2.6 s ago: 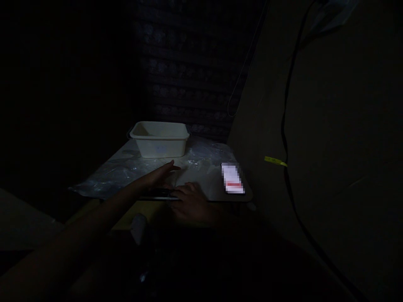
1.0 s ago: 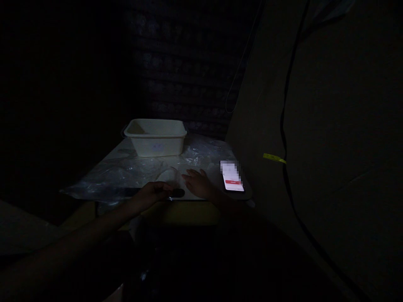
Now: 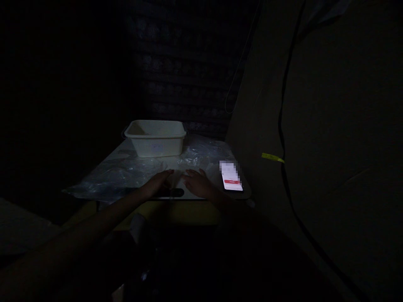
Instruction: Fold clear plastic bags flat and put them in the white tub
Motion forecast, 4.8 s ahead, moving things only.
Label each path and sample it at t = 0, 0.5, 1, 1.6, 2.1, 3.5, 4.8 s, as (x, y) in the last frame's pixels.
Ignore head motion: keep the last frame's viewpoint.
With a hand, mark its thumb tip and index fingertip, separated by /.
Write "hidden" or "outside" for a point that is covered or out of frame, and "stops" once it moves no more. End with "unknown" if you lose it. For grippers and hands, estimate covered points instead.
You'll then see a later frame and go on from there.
left hand: (172, 171)/(175, 173) (190, 186)/(191, 170) (183, 185)/(184, 168) (180, 184)/(178, 166) (180, 183)/(175, 167) (182, 198)/(182, 179) (197, 191)/(199, 183)
right hand: (186, 184)/(180, 177) (192, 179)/(187, 177) (192, 177)/(192, 166) (185, 176)/(184, 166) (181, 180)/(179, 167) (187, 179)/(187, 169) (216, 166)/(216, 167)

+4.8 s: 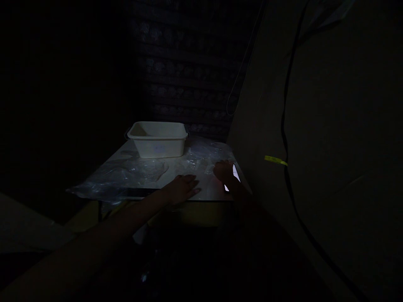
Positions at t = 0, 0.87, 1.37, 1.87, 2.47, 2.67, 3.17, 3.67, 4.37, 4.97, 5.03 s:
left hand: (198, 192)/(200, 184) (207, 192)/(207, 182) (209, 193)/(210, 180) (205, 186)/(204, 179) (198, 172)/(203, 167) (199, 171)/(196, 172) (194, 173)/(191, 173) unknown
right hand: (217, 168)/(217, 169) (208, 172)/(207, 163) (211, 170)/(209, 159) (207, 165)/(204, 161) (208, 166)/(205, 163) (208, 169)/(205, 164) (206, 178)/(202, 174) (207, 180)/(202, 177) (208, 178)/(204, 179) (213, 181)/(204, 181) (213, 182)/(204, 181)

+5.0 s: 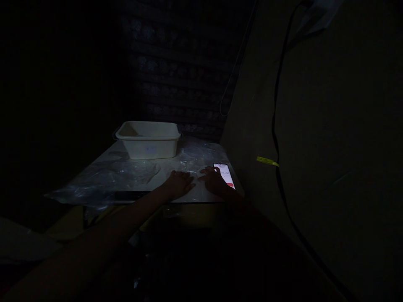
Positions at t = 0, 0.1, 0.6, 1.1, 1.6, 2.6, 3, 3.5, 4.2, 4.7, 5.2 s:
clear plastic bag: (191, 180) (191, 180) (190, 180) (188, 181) (186, 182) (180, 181) (180, 180) (180, 180) (179, 178) (179, 178) (182, 178)
left hand: (195, 186)/(194, 180) (195, 186)/(194, 180) (194, 187)/(195, 179) (160, 206)/(176, 184) (160, 202)/(173, 194) (165, 182)/(162, 188) (165, 181)/(165, 180) (165, 186)/(165, 177) (165, 187)/(163, 182) (164, 190)/(163, 178) (168, 183)/(168, 174)
right hand: (206, 182)/(197, 182) (207, 183)/(197, 182) (209, 184)/(201, 184) (208, 200)/(197, 185) (201, 202)/(197, 185) (195, 180)/(192, 187) (194, 182)/(193, 187) (193, 184)/(192, 187) (192, 177)/(191, 184) (191, 178)/(192, 186) (196, 179)/(195, 180)

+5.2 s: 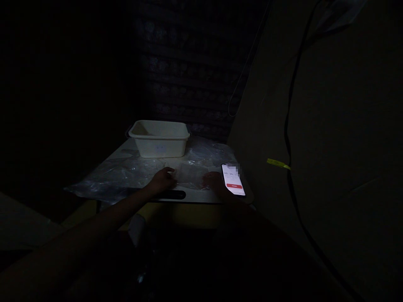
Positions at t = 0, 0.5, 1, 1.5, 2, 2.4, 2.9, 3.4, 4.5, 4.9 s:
left hand: (176, 182)/(176, 173) (187, 183)/(190, 173) (195, 185)/(193, 173) (191, 184)/(191, 173) (189, 179)/(190, 171) (184, 178)/(183, 169) (193, 191)/(193, 193) (177, 163)/(178, 164) (179, 178)/(177, 178) (175, 176)/(177, 175)
right hand: (203, 179)/(203, 180) (201, 179)/(201, 177) (205, 170)/(202, 166) (191, 181)/(194, 173) (190, 177)/(192, 168) (196, 177)/(199, 171) (206, 166)/(203, 163) (214, 158)/(203, 163) (198, 179)/(198, 177) (200, 177)/(198, 175)

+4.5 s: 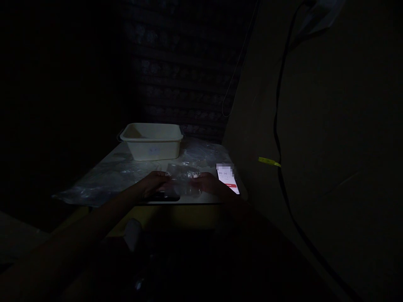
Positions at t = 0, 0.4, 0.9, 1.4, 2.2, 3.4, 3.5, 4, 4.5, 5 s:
clear plastic bag: (183, 180) (182, 179) (185, 183) (185, 185) (185, 185) (182, 177) (181, 174) (185, 172) (186, 178) (186, 182)
left hand: (173, 180)/(172, 180) (170, 178)/(171, 178) (171, 176)/(174, 175) (174, 190)/(178, 179) (174, 191)/(178, 180) (182, 173)/(182, 172) (182, 172)/(181, 168) (182, 173)/(181, 173) (179, 177)/(182, 175) (189, 198)/(184, 174)
right hand: (193, 180)/(193, 179) (195, 178)/(193, 176) (199, 179)/(195, 176) (195, 174)/(189, 169) (190, 191)/(197, 179) (195, 166)/(195, 162) (193, 167)/(187, 171) (189, 173)/(191, 174) (193, 175)/(191, 172) (191, 181)/(186, 170)

